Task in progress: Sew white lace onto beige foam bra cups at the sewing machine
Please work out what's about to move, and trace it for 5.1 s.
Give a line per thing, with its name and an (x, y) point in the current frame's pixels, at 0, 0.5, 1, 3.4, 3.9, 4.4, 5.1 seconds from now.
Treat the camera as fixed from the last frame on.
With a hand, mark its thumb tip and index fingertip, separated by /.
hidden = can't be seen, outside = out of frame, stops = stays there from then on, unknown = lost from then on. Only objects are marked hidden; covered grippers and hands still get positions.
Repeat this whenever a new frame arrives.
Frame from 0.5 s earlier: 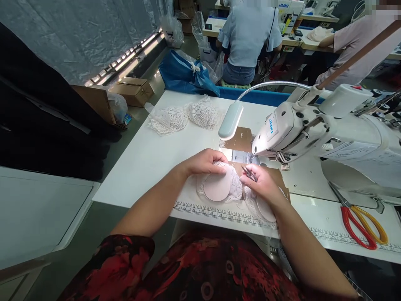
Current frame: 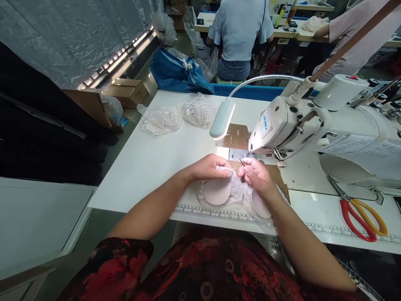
small black thread snips: (244, 164) (236, 171) (272, 181) (343, 205) stops
left hand: (233, 175)/(230, 178) (236, 174)/(233, 177) (225, 182)/(225, 178) unknown
right hand: (243, 167)/(238, 166) (236, 175)/(234, 172) (259, 185)/(263, 176) outside outside unknown

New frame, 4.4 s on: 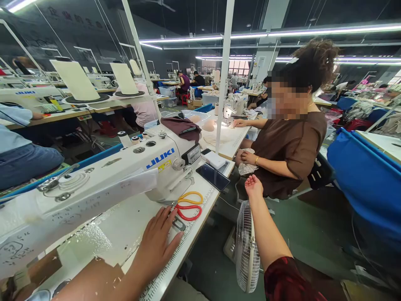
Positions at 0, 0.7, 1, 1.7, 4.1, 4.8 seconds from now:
scissors with red and yellow handles: (185, 206) (185, 206) (185, 206) (185, 206) (197, 297) outside
joined pair of beige lace bra cups: hidden (260, 164) (212, 208) outside hidden hidden
left hand: (178, 232)/(176, 210) (171, 249)/(173, 223) (187, 228)/(165, 189) outside unknown

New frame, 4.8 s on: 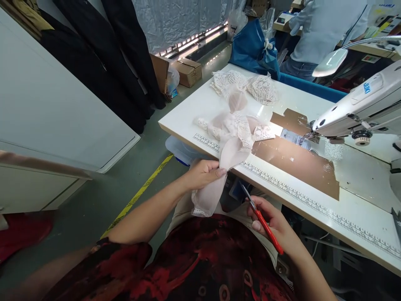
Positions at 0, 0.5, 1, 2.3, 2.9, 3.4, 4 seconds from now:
scissors with red and yellow handles: (261, 218) (278, 224) (258, 216) (233, 201) (247, 216) (270, 226) (255, 225)
joined pair of beige lace bra cups: (222, 166) (243, 167) (225, 169) (217, 173) (226, 164) (220, 189) (211, 208)
left hand: (228, 171)/(223, 179) (273, 155)/(248, 160) (226, 181)/(223, 183) (215, 183)/(208, 189) (213, 177)/(214, 176) (235, 174)/(237, 180) (222, 189)/(227, 192)
right hand: (251, 222)/(245, 202) (270, 228)/(262, 205) (247, 216)/(243, 199) (223, 202)/(222, 192) (236, 214)/(235, 204) (255, 224)/(253, 209) (243, 224)/(239, 212)

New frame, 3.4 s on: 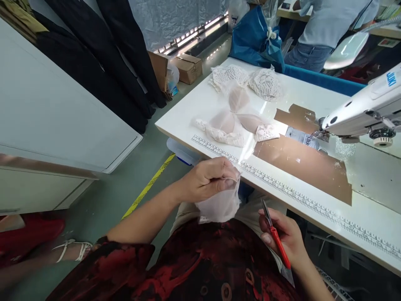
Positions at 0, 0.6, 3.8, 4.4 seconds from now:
scissors with red and yellow handles: (274, 233) (258, 230) hidden (255, 221)
joined pair of beige lace bra cups: (219, 199) (211, 215) (321, 178) (321, 178)
joined pair of beige lace bra cups: (232, 111) (232, 111) (232, 111) (221, 114)
left hand: (235, 184)/(237, 189) (222, 195)/(227, 198) (262, 126)/(255, 115) (226, 119)/(218, 111)
right hand: (258, 232)/(256, 216) (245, 231)/(241, 217) unknown

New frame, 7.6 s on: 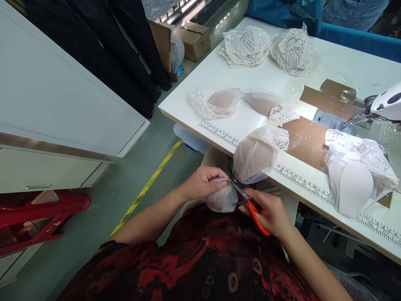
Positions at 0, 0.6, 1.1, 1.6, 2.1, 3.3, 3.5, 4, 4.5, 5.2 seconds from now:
scissors with red and yellow handles: (251, 207) (268, 201) (292, 240) (276, 213) (278, 206) (265, 223) (266, 225) (269, 214) (283, 223) (285, 217)
joined pair of beige lace bra cups: (355, 174) (355, 174) (355, 174) (355, 174) (355, 174) (355, 174) (355, 174) (355, 174) (355, 174) (341, 165)
joined pair of beige lace bra cups: (241, 171) (247, 174) (244, 215) (243, 215) (243, 213) (232, 213) (233, 213) (229, 208) outside (328, 157)
left hand: (231, 184)/(229, 186) (250, 186)/(246, 187) (242, 225)/(247, 229) (257, 212)/(254, 217) (253, 208)/(254, 211) (246, 209)/(250, 211) (247, 208)/(252, 211) (246, 226)/(246, 221) unknown
right hand: (240, 209)/(238, 196) (252, 196)/(257, 183) (268, 225)/(262, 200) (263, 204)/(263, 185) (266, 201)/(266, 186) (254, 228)/(252, 216) (254, 227)/(252, 218) (259, 212)/(255, 208) (270, 211)/(268, 209) (274, 214)/(272, 210)

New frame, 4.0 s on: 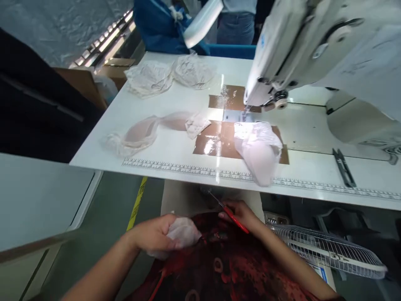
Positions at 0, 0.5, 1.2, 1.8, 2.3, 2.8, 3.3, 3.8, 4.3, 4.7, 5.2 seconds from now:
scissors with red and yellow handles: (229, 213) (240, 216) (242, 209) (241, 205) (241, 206) (230, 213) (223, 217) (200, 218) (189, 217) (192, 214) (191, 214)
joined pair of beige lace bra cups: (259, 150) (259, 150) (256, 148) (297, 136) (307, 142) stops
joined pair of beige lace bra cups: (180, 234) (337, 168) (248, 144) (293, 132) (309, 136) stops
joined pair of beige lace bra cups: (160, 126) (160, 126) (160, 126) (160, 126) (160, 126) (164, 142) (177, 185) (174, 189) (171, 192) stops
left hand: (187, 249)/(198, 238) (350, 203)/(385, 214) (270, 169)/(274, 154) (313, 162)/(329, 139) (217, 134)/(215, 121) (154, 146)/(153, 146) (172, 190)/(173, 198) (156, 201)/(166, 204) (152, 203)/(164, 204) (154, 200)/(164, 204) (157, 203)/(165, 209)
right hand: (218, 218)/(218, 214) (225, 212)/(226, 210) (230, 213)/(231, 208) (230, 213)/(234, 205) (230, 212)/(228, 205) (219, 221)/(214, 211) (210, 225)/(205, 207) (188, 228)/(186, 210) (176, 227)/(176, 206) (179, 220)/(184, 211) (178, 221)/(184, 209)

